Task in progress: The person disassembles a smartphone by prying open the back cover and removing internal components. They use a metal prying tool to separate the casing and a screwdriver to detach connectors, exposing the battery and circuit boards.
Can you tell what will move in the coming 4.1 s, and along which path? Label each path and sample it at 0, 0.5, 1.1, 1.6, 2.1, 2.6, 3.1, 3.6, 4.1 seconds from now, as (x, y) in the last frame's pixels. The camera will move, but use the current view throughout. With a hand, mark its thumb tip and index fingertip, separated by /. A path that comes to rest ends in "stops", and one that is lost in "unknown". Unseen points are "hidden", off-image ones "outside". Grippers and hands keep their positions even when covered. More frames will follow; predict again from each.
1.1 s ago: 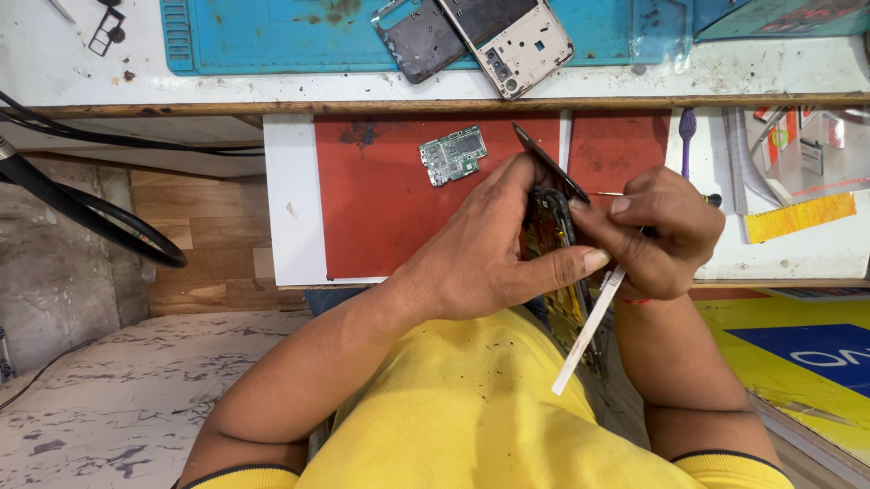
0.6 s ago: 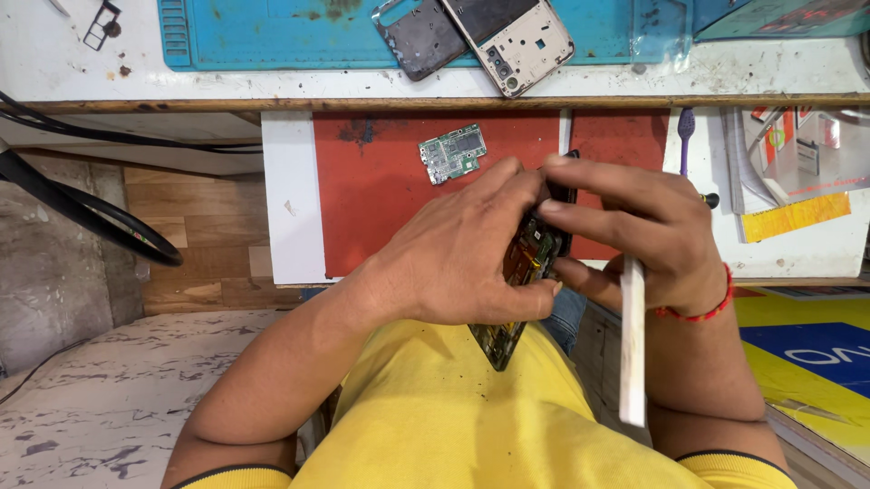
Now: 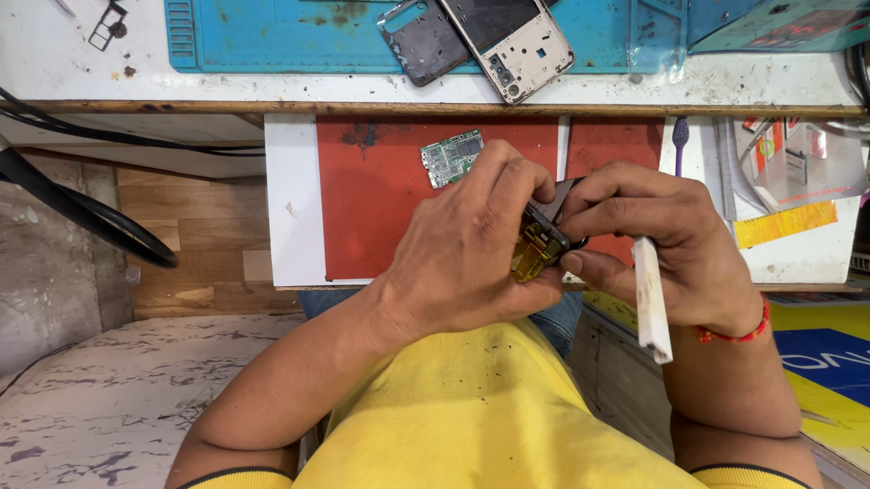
phone chassis with orange flex cables: (540, 244) (546, 246) (535, 295) (525, 261) stops
phone screen with white label: (564, 198) (581, 178) (535, 241) (496, 245) stops
white craft knife: (650, 292) (617, 281) (724, 313) (667, 177) (668, 232) (636, 271) (612, 274) (632, 268) (632, 271)
left hand: (554, 273)/(537, 190) (553, 276)/(543, 189) (555, 322)/(528, 278) (541, 222)/(534, 219) (537, 207)/(535, 194) (536, 216)/(531, 195) (534, 216)/(531, 193) (535, 231)/(539, 192) (531, 231)/(534, 198)
right hand: (571, 270)/(566, 238) (586, 267)/(575, 240) (607, 301)/(591, 291) (593, 202)/(567, 198) (604, 210)/(610, 199) (573, 225)/(592, 224) (566, 217)/(585, 224) (567, 228)/(586, 230) (569, 231)/(589, 234)

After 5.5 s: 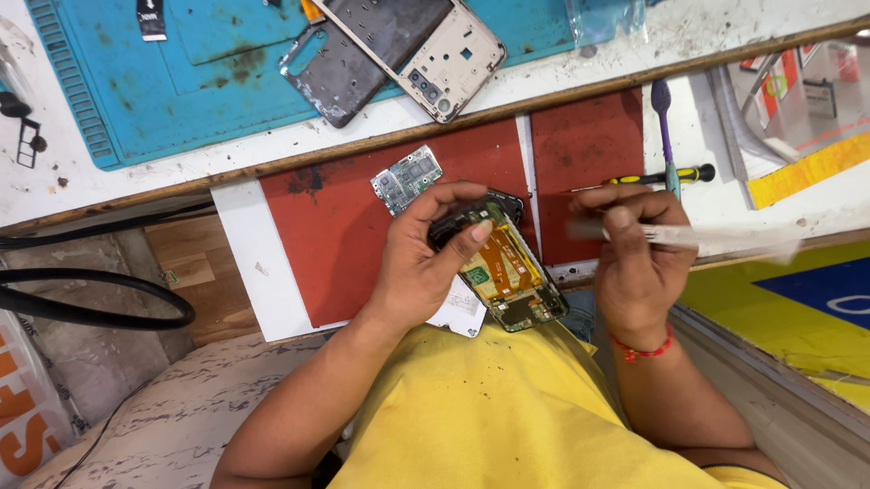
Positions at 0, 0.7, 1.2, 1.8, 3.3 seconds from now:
phone chassis with orange flex cables: (500, 265) (464, 231) (313, 258) (355, 224) (447, 214)
phone screen with white label: (473, 265) (473, 265) (473, 265) (471, 255) (405, 216)
white craft knife: (673, 236) (538, 281) (522, 298) (543, 170) (543, 170)
left hand: (485, 228)/(484, 196) (390, 239)/(417, 198) (269, 279)/(269, 244) (319, 240)/(317, 208) (369, 240)/(365, 202)
right hand: (618, 209)/(620, 213) (532, 231)/(514, 206) (533, 283)/(496, 255) (502, 292)/(458, 274) (516, 236)/(500, 253)

